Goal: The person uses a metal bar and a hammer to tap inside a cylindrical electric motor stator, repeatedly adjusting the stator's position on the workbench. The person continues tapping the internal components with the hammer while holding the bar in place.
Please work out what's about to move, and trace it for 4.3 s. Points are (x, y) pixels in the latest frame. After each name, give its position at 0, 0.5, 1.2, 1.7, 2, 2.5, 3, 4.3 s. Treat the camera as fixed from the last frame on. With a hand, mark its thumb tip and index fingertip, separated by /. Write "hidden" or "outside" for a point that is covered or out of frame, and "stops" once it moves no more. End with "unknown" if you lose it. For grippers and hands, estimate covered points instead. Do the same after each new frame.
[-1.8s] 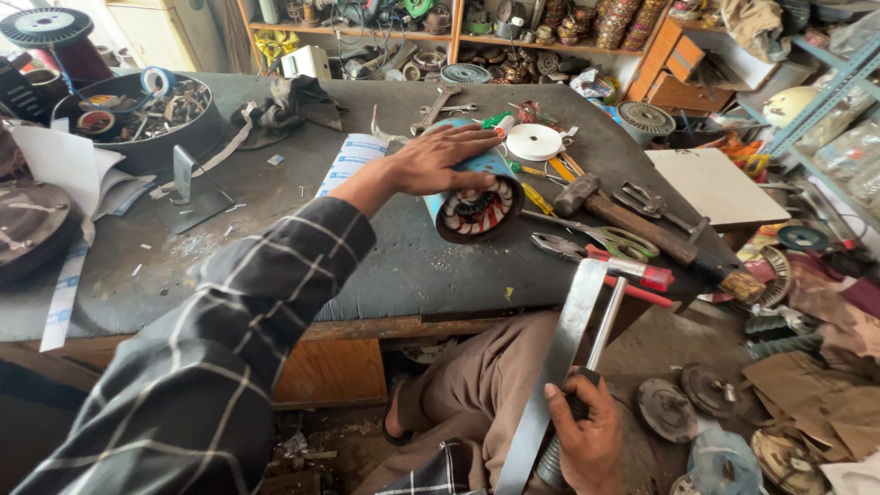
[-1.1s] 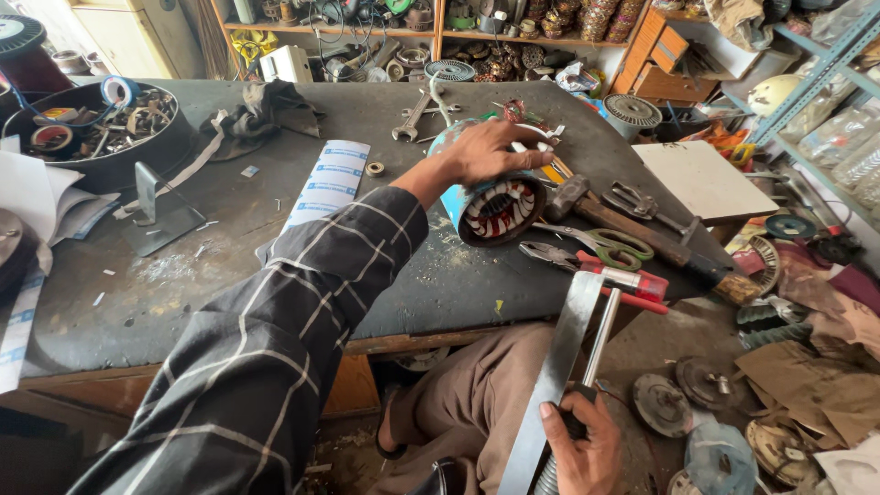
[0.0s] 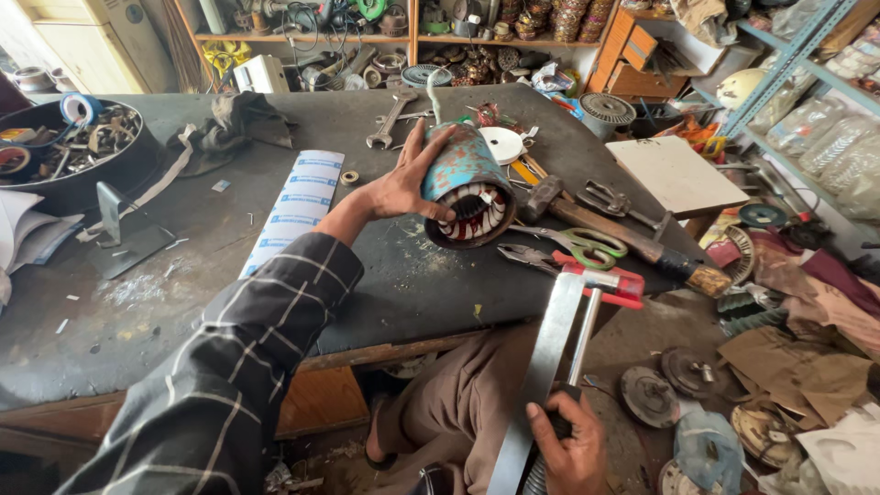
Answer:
blue cylindrical motor stator: (465, 186) (461, 191) (463, 194) (459, 190) (441, 193) (426, 193) (418, 193) (418, 193)
flat metal bar: (538, 385) (538, 383) (535, 390) (533, 397) (532, 401) (528, 397) (516, 376) (481, 344)
red-tipped mallet with steel shaft: (582, 346) (583, 344) (580, 346) (581, 347) (581, 351) (574, 345) (549, 302) (684, 302)
left hand: (449, 226)/(452, 126) (453, 222)/(430, 120) (463, 209)/(465, 119) (460, 207)/(439, 129) (423, 233)/(404, 142) (403, 250)/(373, 154) (478, 424)/(474, 368) (518, 358)/(512, 360)
right hand: (532, 407)/(542, 420) (532, 405)/(547, 414) (530, 403)/(542, 419) (531, 404)/(542, 419) (530, 409)/(539, 422) (525, 406)/(533, 419) (519, 363)/(532, 367) (655, 372)/(644, 349)

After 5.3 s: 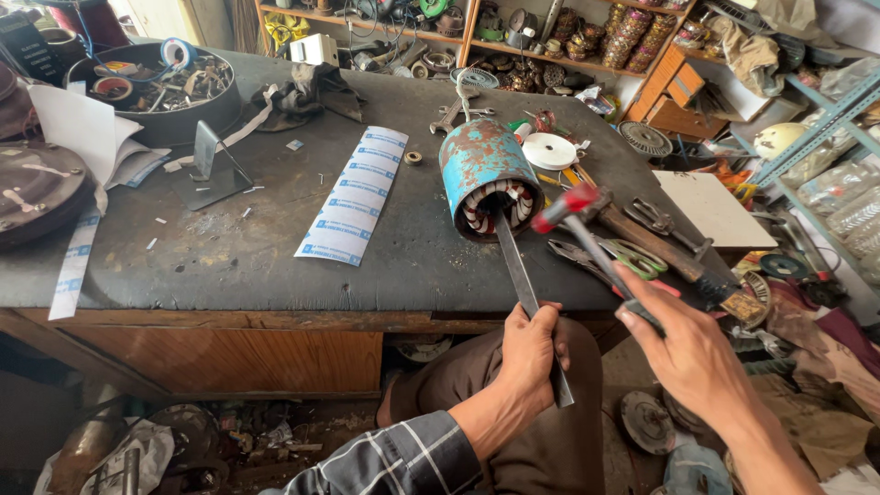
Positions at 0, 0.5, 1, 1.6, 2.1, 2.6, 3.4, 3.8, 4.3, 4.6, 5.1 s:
flat metal bar: (532, 309) (533, 311) (531, 315) (535, 313) (534, 308) (534, 313) (544, 317) (544, 310) (542, 312) (550, 312) (551, 315)
red-tipped mallet with steel shaft: (604, 261) (573, 242) (569, 255) (613, 241) (617, 242) (594, 243) (603, 249) (616, 252) (609, 248) (589, 248) (580, 245)
left hand: (554, 310)/(553, 307) (554, 319)/(552, 311) (556, 326)/(554, 318) (559, 327)/(557, 315) (557, 320)/(558, 311) (557, 322)/(559, 317) (572, 340)/(571, 330) (570, 324)/(569, 317) (568, 324)/(569, 323) (574, 317)/(579, 319) (576, 324)/(575, 327)
right hand: (622, 314)/(623, 258) (591, 301)/(587, 246) (585, 303)/(582, 249) (626, 296)/(630, 240) (634, 299)/(638, 243) (615, 296)/(614, 241) (622, 304)/(621, 249) (636, 307)/(635, 253) (631, 303)/(628, 248) (615, 299)/(607, 243) (602, 299)/(598, 246)

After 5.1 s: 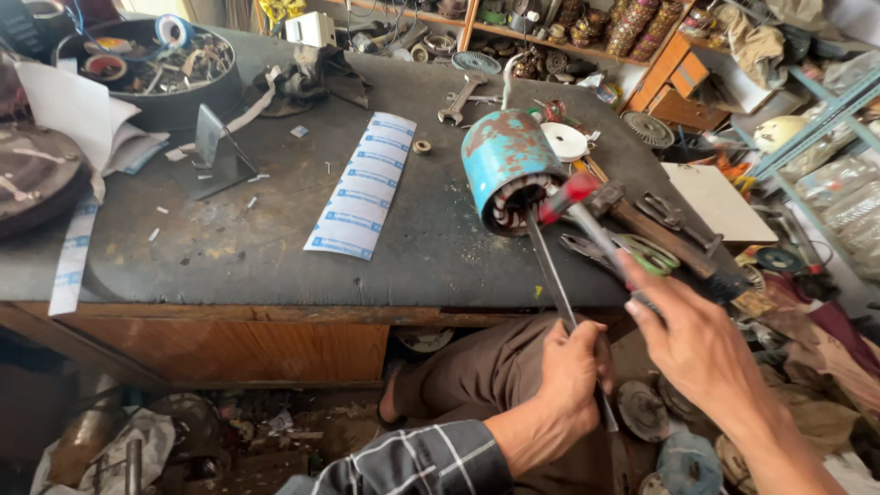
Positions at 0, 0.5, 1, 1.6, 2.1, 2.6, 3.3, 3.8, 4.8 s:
flat metal bar: (568, 316) (571, 323) (576, 315) (578, 316) (582, 323) (585, 316) (588, 316) (587, 339) (583, 323)
red-tipped mallet with steel shaft: (605, 247) (673, 284) (661, 267) (643, 250) (635, 255) (696, 292) (655, 248) (680, 289) (715, 345)
left hand: (594, 326)/(593, 329) (605, 336)/(595, 339) (603, 326)/(602, 324) (606, 327)/(604, 325) (610, 335)/(609, 332) (615, 324)/(609, 326) (615, 320)/(615, 319) (622, 369)/(620, 365) (610, 348)/(608, 347)
right hand: (627, 303)/(625, 249) (686, 347)/(696, 291) (681, 327)/(685, 272) (667, 306)/(666, 250) (654, 314)/(655, 259) (703, 353)/(719, 303) (673, 307)/(673, 252) (694, 358)/(704, 305) (702, 416)/(714, 366)

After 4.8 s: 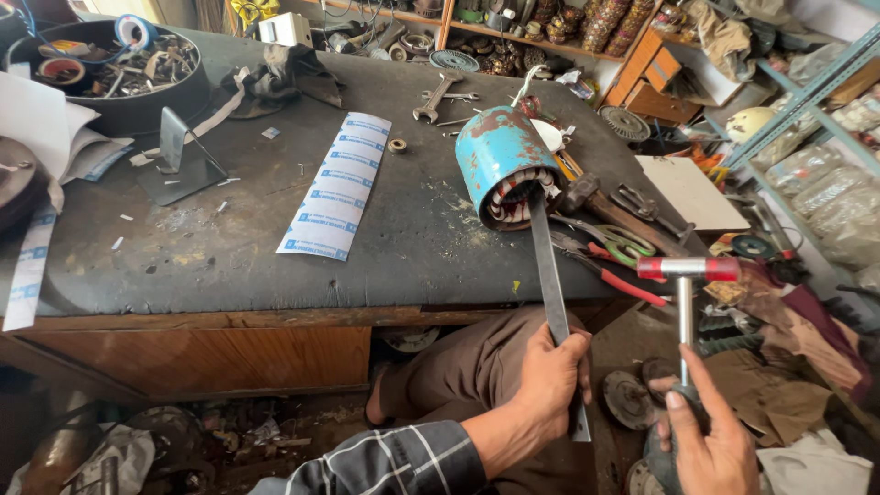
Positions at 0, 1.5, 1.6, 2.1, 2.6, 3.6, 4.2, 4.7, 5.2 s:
blue cylindrical motor stator: (506, 166) (506, 166) (506, 166) (506, 166) (499, 162) (495, 161) (500, 167) (489, 170) (446, 174)
flat metal bar: (557, 313) (573, 294) (572, 294) (573, 294) (566, 294) (542, 284) (502, 281) (462, 289) (460, 301)
red-tipped mallet with steel shaft: (685, 330) (599, 226) (599, 226) (581, 226) (648, 226) (652, 290) (649, 356) (633, 370) (629, 383)
left hand: (584, 337)/(582, 336) (594, 293)/(599, 296) (593, 294)/(598, 297) (589, 292)/(597, 298) (591, 295)/(604, 301) (564, 264)/(585, 277) (498, 267)/(542, 280) (447, 268)/(502, 274) (447, 287)/(486, 298)
right hand: (673, 399)/(684, 351) (639, 285)/(618, 226) (638, 283)/(616, 224) (619, 275)/(593, 224) (674, 284)/(668, 227) (670, 350)/(675, 297) (653, 414)/(664, 371) (640, 432)/(650, 391) (635, 450)/(647, 407)

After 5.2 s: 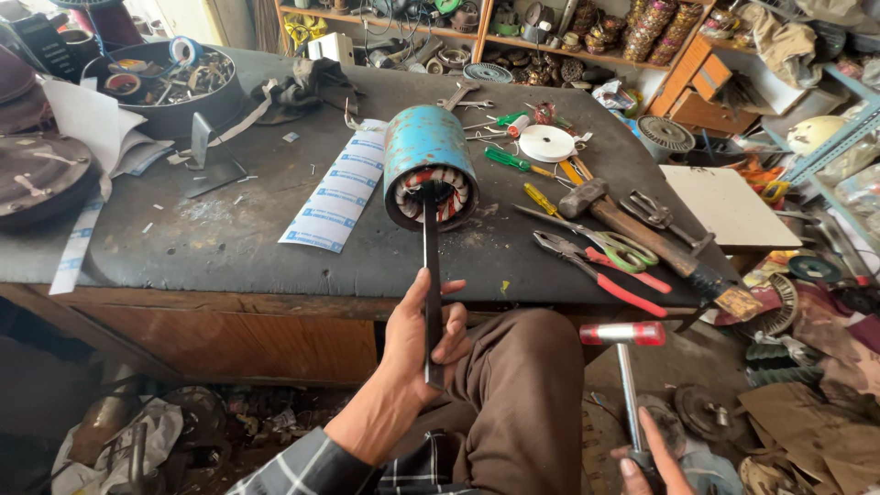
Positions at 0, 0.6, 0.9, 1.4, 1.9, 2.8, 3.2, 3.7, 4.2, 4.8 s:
blue cylindrical motor stator: (429, 168) (416, 166) (424, 166) (449, 165) stops
flat metal bar: (432, 286) (435, 290) (441, 287) (454, 288) (468, 306) (464, 288) (466, 288) (466, 288) (461, 281) (477, 293)
red-tipped mallet with steel shaft: (628, 392) (608, 386) (606, 385) (560, 306) (530, 271) (521, 262) (515, 240) (537, 253) (538, 262) (529, 259)
left hand: (419, 272)/(458, 285) (432, 272)/(462, 290) (449, 274)/(456, 295) (463, 275)/(467, 297) (483, 297)/(484, 313) (468, 271)/(485, 294) (475, 274)/(484, 295) (472, 272)/(485, 293) (473, 265)/(480, 283) (498, 291)/(500, 295)
right hand: (629, 461)/(647, 419) (602, 453)/(623, 406) (600, 452)/(620, 406) (569, 378)/(579, 323) (539, 324)/(547, 271) (534, 320)/(539, 267) (527, 293)/(528, 238) (547, 308)/(553, 257) (550, 320)/(559, 269) (545, 317)/(549, 264)

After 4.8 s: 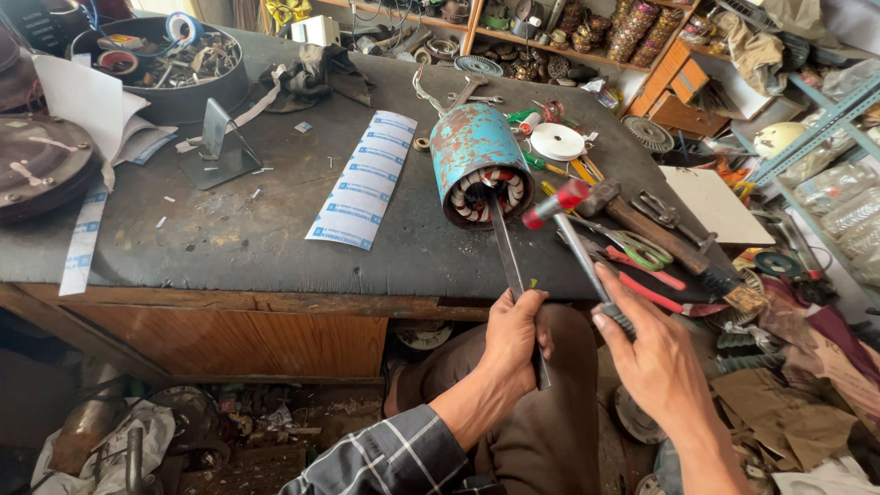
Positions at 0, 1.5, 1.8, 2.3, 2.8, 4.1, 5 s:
red-tipped mallet with steel shaft: (583, 258) (589, 258) (585, 254) (574, 246) (569, 247) (582, 266) (593, 267)
left hand: (540, 289)/(541, 293) (540, 299)/(537, 305) (540, 301)/(538, 306) (539, 304)/(543, 305) (546, 307)/(544, 311) (552, 295)/(543, 304) (538, 279)/(540, 291)
right hand: (600, 316)/(604, 263) (603, 309)/(607, 258) (601, 305)/(604, 255) (589, 298)/(591, 244) (586, 300)/(586, 245) (592, 318)/(597, 265) (601, 317)/(609, 263)

